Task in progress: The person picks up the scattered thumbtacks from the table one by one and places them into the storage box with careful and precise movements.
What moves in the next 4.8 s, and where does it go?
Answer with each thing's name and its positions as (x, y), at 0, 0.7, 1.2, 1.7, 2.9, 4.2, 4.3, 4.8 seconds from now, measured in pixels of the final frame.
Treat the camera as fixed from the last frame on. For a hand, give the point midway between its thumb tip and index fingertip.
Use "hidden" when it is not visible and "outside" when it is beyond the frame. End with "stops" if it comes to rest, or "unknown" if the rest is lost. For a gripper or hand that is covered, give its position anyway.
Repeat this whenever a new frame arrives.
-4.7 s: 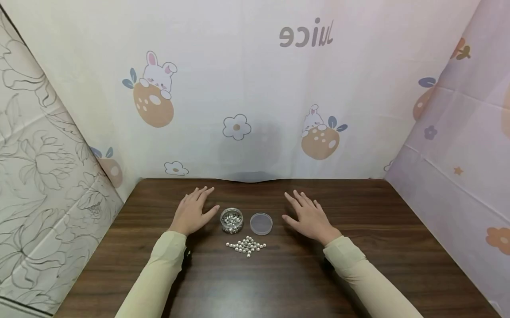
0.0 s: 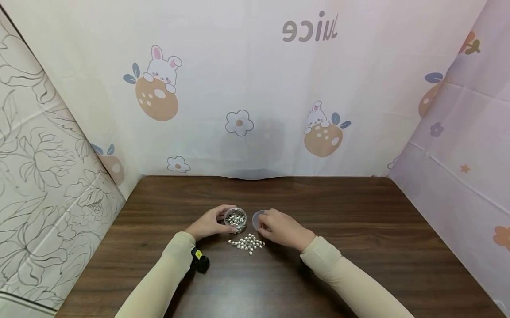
silver thumbtack: (259, 230) (247, 217) (239, 213) hidden hidden hidden hidden hidden
silver thumbtack: (264, 244) (264, 244) (264, 244) (264, 244) (263, 243) (262, 236) (261, 235) (254, 225)
right hand: (268, 231) (254, 219) (247, 214) (248, 217) (272, 242) (270, 238) (270, 237) (261, 227)

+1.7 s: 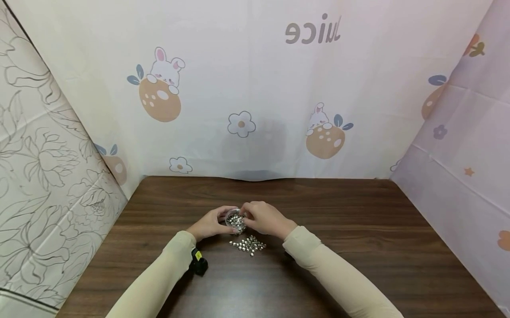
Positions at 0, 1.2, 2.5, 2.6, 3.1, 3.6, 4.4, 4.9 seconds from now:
silver thumbtack: (265, 246) (264, 245) (263, 238) (262, 237) (255, 227) (247, 220) (241, 214) hidden
right hand: (249, 218) (273, 244) (272, 239) (271, 238) (262, 228) (254, 222) (248, 216) (255, 219)

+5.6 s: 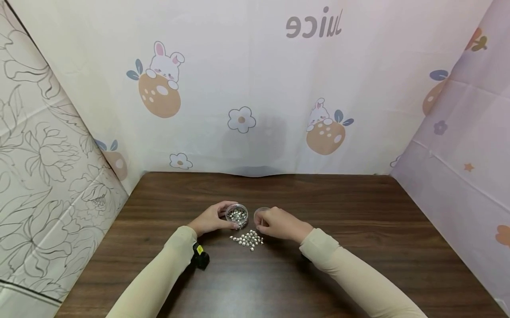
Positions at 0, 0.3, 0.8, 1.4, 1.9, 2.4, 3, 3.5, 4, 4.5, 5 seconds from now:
silver thumbtack: (261, 238) (261, 238) (261, 238) (261, 237) (260, 234) (257, 228) (248, 218) (241, 213) hidden hidden hidden
right hand: (265, 229) (269, 235) (270, 238) (270, 238) (268, 234) (265, 229) (255, 219) (249, 214) (249, 214) (255, 225) (266, 237)

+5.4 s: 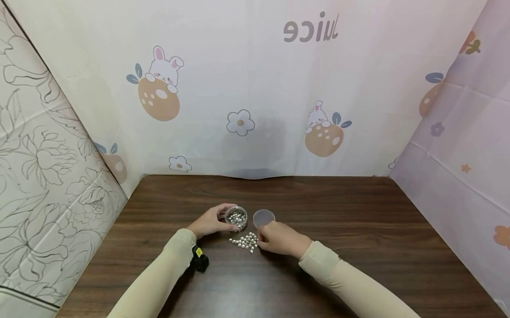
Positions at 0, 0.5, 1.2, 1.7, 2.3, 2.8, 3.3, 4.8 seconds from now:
silver thumbtack: (260, 245) (260, 245) (262, 245) (261, 244) (255, 231) (248, 220) (242, 214) hidden
right hand: (269, 244) (269, 247) (271, 247) (270, 246) (264, 233) (255, 222) (248, 216) (265, 241)

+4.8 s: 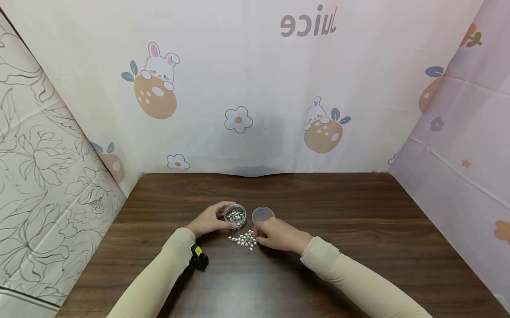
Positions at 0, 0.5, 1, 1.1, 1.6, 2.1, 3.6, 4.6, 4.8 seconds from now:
silver thumbtack: (257, 238) (257, 238) (257, 239) (257, 239) (256, 236) (250, 225) (240, 212) hidden hidden
right hand: (265, 240) (266, 241) (266, 240) (267, 239) (265, 237) (258, 225) (248, 213) (263, 236) (264, 239)

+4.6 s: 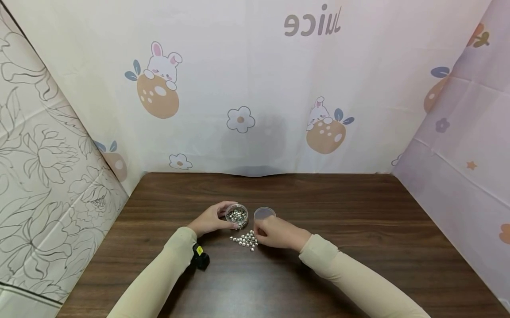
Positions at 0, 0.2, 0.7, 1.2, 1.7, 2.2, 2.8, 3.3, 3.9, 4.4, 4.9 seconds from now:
silver thumbtack: (258, 242) (258, 242) (258, 241) (258, 240) (257, 234) (251, 223) (242, 214) (238, 210) hidden hidden hidden
right hand: (264, 237) (266, 239) (267, 241) (268, 241) (265, 235) (259, 225) (250, 217) (247, 211) (249, 212) (258, 226) (261, 231)

